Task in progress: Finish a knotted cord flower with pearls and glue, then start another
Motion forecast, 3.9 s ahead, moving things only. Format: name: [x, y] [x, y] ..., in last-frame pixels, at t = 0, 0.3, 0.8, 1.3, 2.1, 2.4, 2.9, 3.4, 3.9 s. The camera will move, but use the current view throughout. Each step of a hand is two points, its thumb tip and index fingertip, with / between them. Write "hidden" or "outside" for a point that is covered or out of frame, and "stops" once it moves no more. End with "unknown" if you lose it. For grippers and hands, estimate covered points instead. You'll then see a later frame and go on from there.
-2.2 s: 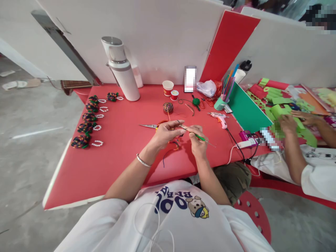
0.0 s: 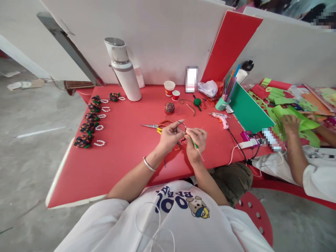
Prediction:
green-handled crochet hook: [196, 146] [204, 135] [198, 139] [199, 139] [208, 133] [199, 142] [206, 132] [195, 145] [209, 130]
left hand: [187, 133]/[186, 120] [183, 137]/[186, 127] [188, 139]/[190, 130] [187, 133]/[185, 125] [183, 137]/[185, 128] [188, 134]/[184, 119] [181, 137]/[183, 129] [186, 134]/[185, 121] [183, 139]/[187, 131]
right hand: [186, 135]/[183, 132] [191, 134]/[187, 133] [191, 134]/[187, 131] [188, 134]/[184, 132] [196, 135]/[191, 136] [188, 135]/[185, 132] [195, 132]/[190, 133] [186, 136]/[184, 132] [198, 133]/[192, 134]

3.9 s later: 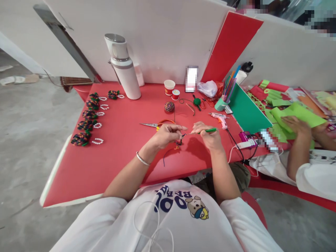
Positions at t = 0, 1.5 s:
green-handled crochet hook: [209, 130] [205, 139]
left hand: [183, 138]/[187, 131] [186, 132]/[185, 122]

